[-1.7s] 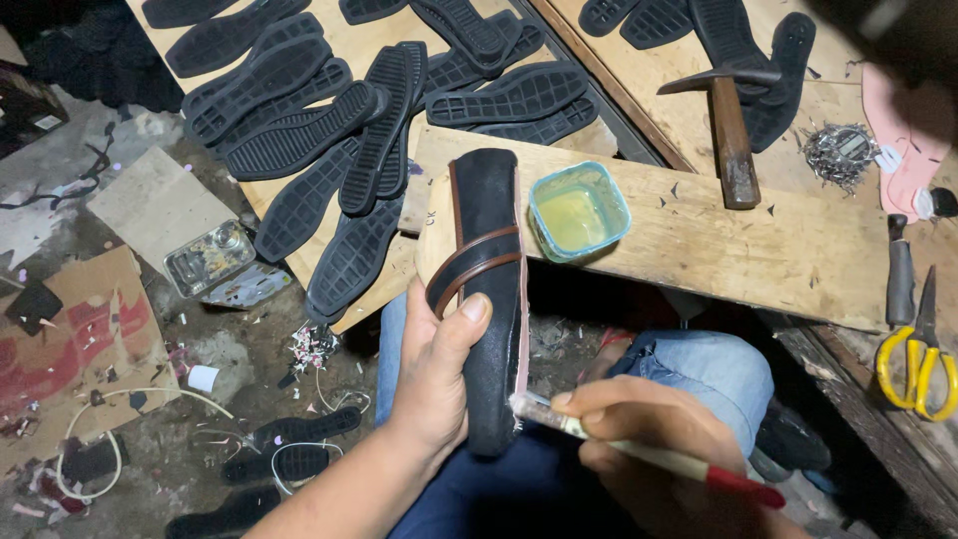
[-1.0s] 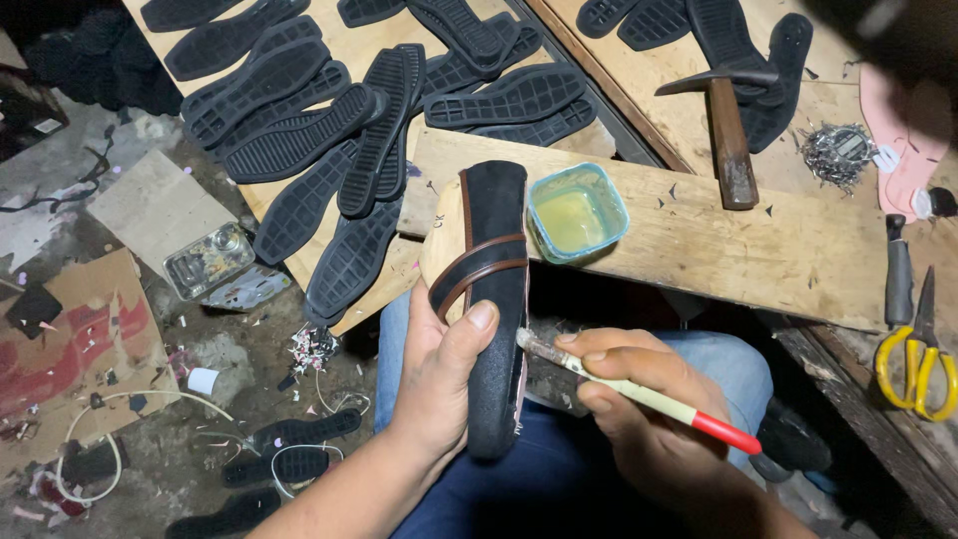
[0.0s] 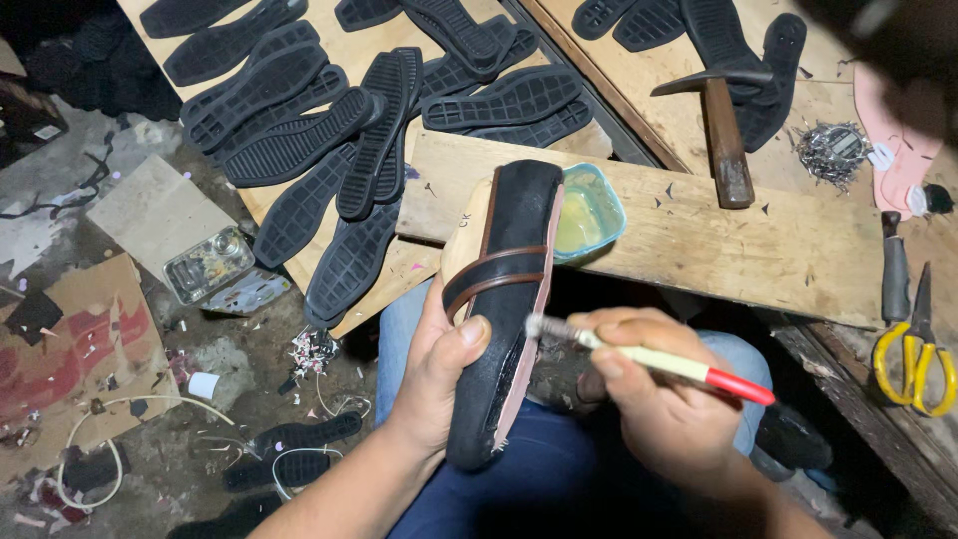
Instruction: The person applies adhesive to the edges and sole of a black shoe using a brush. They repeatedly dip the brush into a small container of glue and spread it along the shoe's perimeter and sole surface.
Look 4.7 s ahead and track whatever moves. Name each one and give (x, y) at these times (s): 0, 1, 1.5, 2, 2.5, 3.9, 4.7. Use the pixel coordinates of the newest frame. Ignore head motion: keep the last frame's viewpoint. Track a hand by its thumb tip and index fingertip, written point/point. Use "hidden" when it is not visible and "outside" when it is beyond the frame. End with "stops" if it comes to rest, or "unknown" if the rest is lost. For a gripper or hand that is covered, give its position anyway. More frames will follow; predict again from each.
black loafer with brown-trimmed strap: (503, 308) (461, 343) (425, 354) (439, 331) (456, 350) (456, 339) (442, 341)
cream glue brush with red tip: (650, 359) (685, 218) (581, 181) (650, 338) (655, 463) (631, 438) (617, 488)
left hand: (475, 320)/(487, 254) (482, 417)/(457, 274) (473, 417)/(427, 296) (487, 370)/(422, 306) (504, 395)/(456, 349) (488, 381)/(462, 335) (474, 378)/(442, 324)
right hand: (610, 371)/(613, 344) (669, 214)/(655, 181) (569, 194)/(577, 174) (646, 340)/(642, 316) (602, 477)/(617, 446) (584, 447)/(598, 415) (565, 491)/(579, 456)

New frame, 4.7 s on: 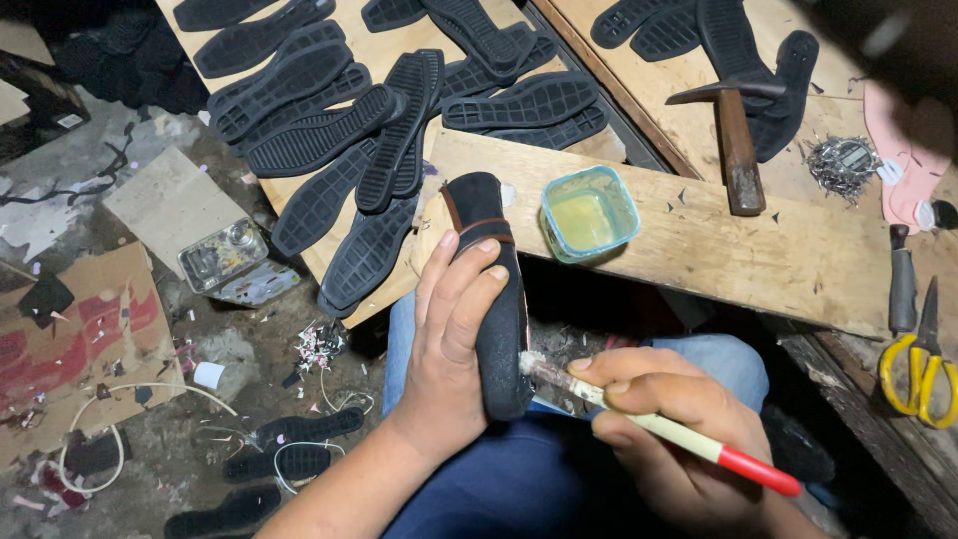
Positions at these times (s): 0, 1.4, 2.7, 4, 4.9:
black loafer with brown-trimmed strap: (493, 293) (492, 293) (496, 297) (475, 343) (529, 337)
cream glue brush with red tip: (659, 424) (647, 416) (636, 439) (656, 223) (714, 319)
left hand: (517, 334)/(499, 272) (525, 339)/(494, 265) (533, 345)/(494, 260) (520, 406)/(474, 279) (547, 416)/(518, 262)
right hand: (608, 430)/(623, 395) (593, 408)/(616, 382) (582, 417)/(608, 405) (629, 240)/(634, 223) (671, 330)/(677, 292)

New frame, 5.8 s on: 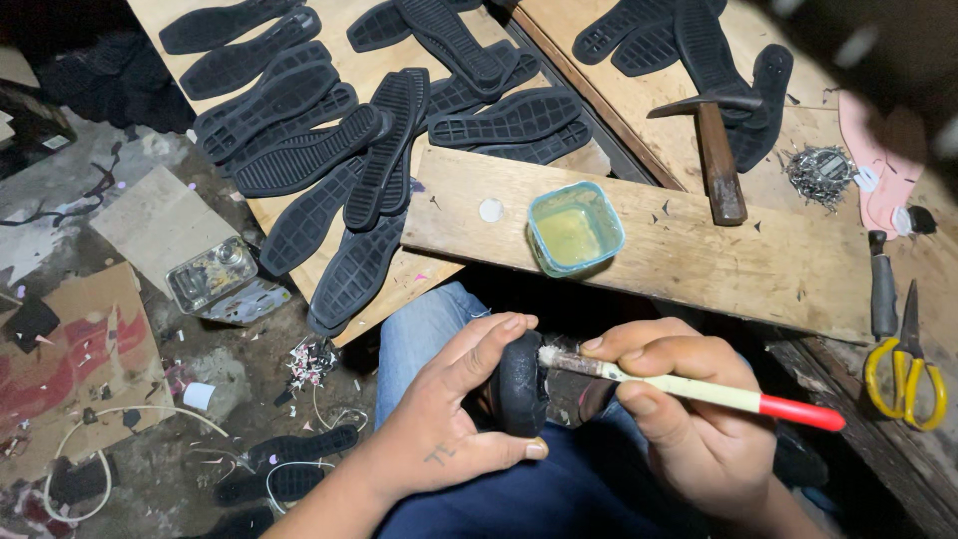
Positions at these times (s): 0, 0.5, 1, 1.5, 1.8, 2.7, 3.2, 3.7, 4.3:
black loafer with brown-trimmed strap: (515, 383) (513, 381) (514, 377) (508, 372) (507, 369) (508, 370) (530, 383) (532, 376) (535, 367)
cream glue brush with red tip: (690, 388) (678, 423) (674, 399) (661, 418) (648, 425) (668, 361) (708, 375) (729, 443) (687, 439)
left hand: (537, 461)/(529, 322) (534, 453)/(522, 315) (535, 451)/(522, 312) (533, 444)/(516, 301) (534, 440)/(509, 299) (531, 443)/(506, 300) (559, 471)/(518, 289) unknown
right hand: (631, 392)/(638, 362) (615, 418)/(621, 386) (612, 398)/(617, 365) (599, 412)/(604, 381) (590, 416)/(597, 390) (616, 371)/(620, 343) (660, 389)/(659, 363) (653, 421)/(670, 390) (623, 415)/(637, 391)

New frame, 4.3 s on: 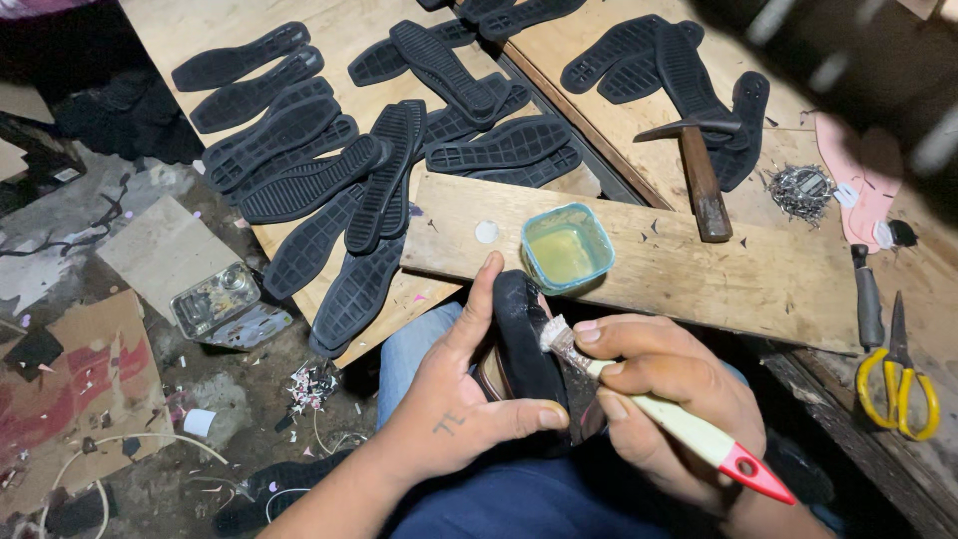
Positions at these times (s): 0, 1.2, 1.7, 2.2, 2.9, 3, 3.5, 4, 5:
black loafer with brown-trimmed strap: (528, 359) (534, 363) (531, 362) (554, 391) (544, 395) (542, 387) (535, 380) (529, 376) (453, 339)
cream glue brush with red tip: (666, 415) (660, 392) (659, 404) (673, 353) (673, 274) (703, 270) (677, 311) (667, 348) (614, 247)
left hand: (557, 427)/(494, 253) (557, 409)/(492, 253) (549, 403)/(482, 253) (535, 376)/(483, 232) (537, 361)/(504, 235) (537, 352)/(502, 230) (526, 338)/(493, 231) (510, 325)/(487, 231) (414, 335)/(451, 281)
right hand: (609, 398)/(619, 372) (604, 382)/(613, 353) (611, 395)/(615, 372) (625, 342)/(635, 309) (659, 289)/(636, 273) (659, 293)/(643, 270) (624, 326)/(620, 297) (614, 361)/(608, 335) (600, 251)/(597, 251)

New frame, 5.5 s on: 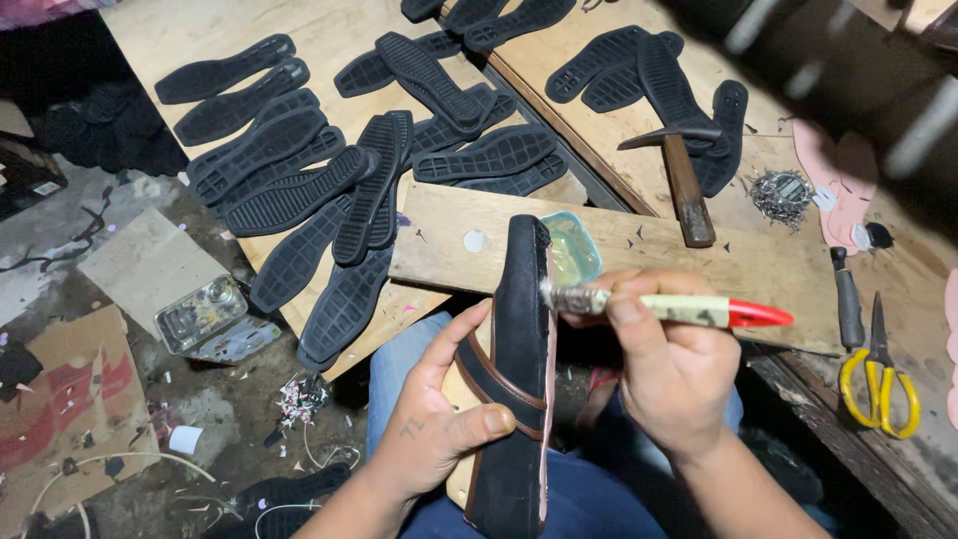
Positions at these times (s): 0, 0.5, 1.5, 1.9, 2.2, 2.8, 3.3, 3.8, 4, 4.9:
black loafer with brown-trimmed strap: (509, 374) (506, 373) (494, 375) (489, 377) (489, 374) (491, 365) (497, 363) (498, 365) (495, 366) (462, 352)
cream glue brush with red tip: (666, 307) (671, 293) (637, 336) (629, 355) (626, 370) (640, 380) (637, 403) (623, 410) (614, 441) (646, 269)
left hand: (504, 413)/(494, 309) (504, 424)/(494, 314) (493, 396)/(484, 310) (484, 388)/(480, 310) (479, 382)/(482, 309) (485, 379)/(481, 301) (487, 376)/(479, 300) (479, 366)/(481, 302) (476, 363)/(479, 302) (410, 344)/(475, 319)
right hand: (625, 306)/(622, 290) (626, 296)/(633, 275) (594, 345)/(599, 320) (592, 363)/(590, 337) (585, 378)/(585, 352) (599, 388)/(597, 368) (592, 402)/(591, 376) (573, 402)/(580, 376) (564, 420)/(577, 402) (606, 277)/(606, 263)

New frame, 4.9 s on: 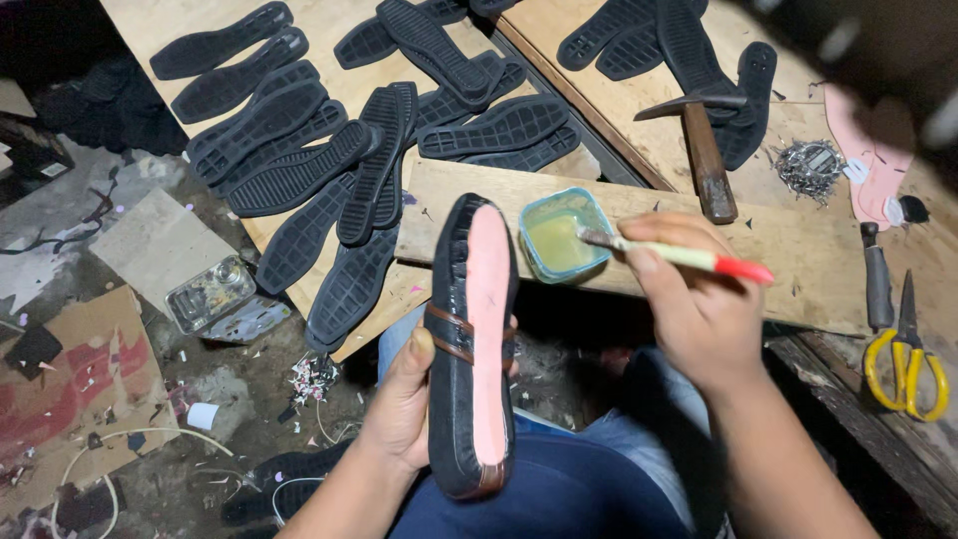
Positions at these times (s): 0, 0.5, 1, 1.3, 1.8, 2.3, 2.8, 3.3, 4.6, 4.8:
black loafer with brown-trimmed strap: (472, 344) (432, 320) (504, 346) (497, 346) (498, 341) (498, 340) (499, 341) (497, 326) (503, 342) (504, 345)
cream glue brush with red tip: (674, 255) (626, 197) (620, 305) (639, 343) (648, 326) (631, 377) (631, 368) (591, 410) (652, 393) (660, 387)
left hand: (416, 338)/(485, 308) (373, 334)/(439, 304) (457, 357)/(499, 309) (462, 362)/(482, 305) (478, 368)/(477, 298) (473, 349)/(479, 303) (476, 348)/(479, 305) (482, 344)/(471, 301) (489, 357)/(481, 307) (489, 356)/(486, 309)
right hand: (628, 264)/(629, 248) (601, 215)/(605, 200) (600, 322)/(590, 298) (591, 357)/(594, 329) (605, 347)/(602, 317) (573, 382)/(580, 352) (576, 376)/(579, 349) (545, 390)/(574, 365) (584, 387)/(601, 359) (589, 385)/(602, 358)

